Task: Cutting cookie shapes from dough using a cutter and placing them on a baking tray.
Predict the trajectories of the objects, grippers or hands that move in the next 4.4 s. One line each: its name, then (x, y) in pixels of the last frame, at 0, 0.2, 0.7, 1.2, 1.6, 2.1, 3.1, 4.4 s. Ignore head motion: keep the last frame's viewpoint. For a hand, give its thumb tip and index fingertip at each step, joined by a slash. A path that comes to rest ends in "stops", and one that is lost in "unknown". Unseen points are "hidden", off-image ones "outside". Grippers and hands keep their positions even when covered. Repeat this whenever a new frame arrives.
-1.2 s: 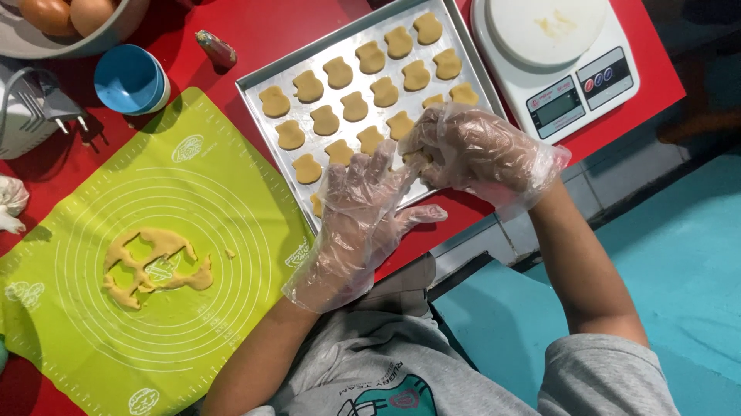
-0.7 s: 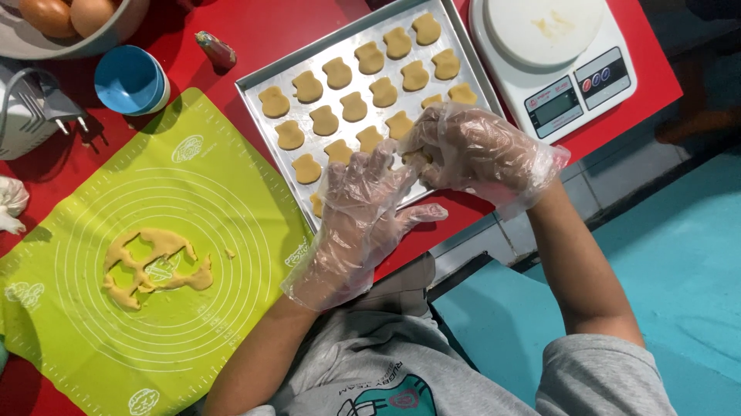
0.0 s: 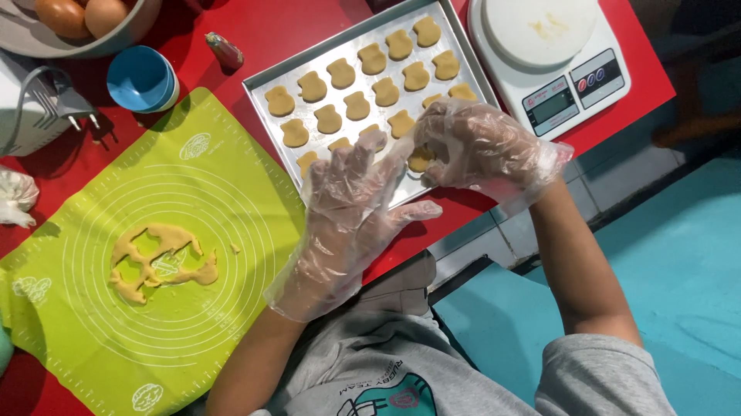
small metal cookie cutter: (426, 151) (453, 138) (348, 207) (198, 214) (184, 220) (164, 230) stops
dough scrap with cut-out holes: (161, 260) (161, 260) (161, 260) (161, 260) (161, 260) (148, 262) (160, 250) (129, 263)
left hand: (444, 211)/(407, 136) (426, 211)/(386, 138) (102, 290)/(98, 297) (113, 323)/(65, 306) (125, 314)/(89, 294) (135, 308)/(102, 274) (80, 239)/(77, 247) (50, 245)/(59, 240)
right hand: (436, 169)/(427, 139) (463, 155)/(469, 110) (367, 202)/(359, 178) (233, 219)/(216, 180) (197, 289)/(146, 236) (221, 281)/(172, 237) (185, 249)/(187, 235) (118, 248)/(109, 239)

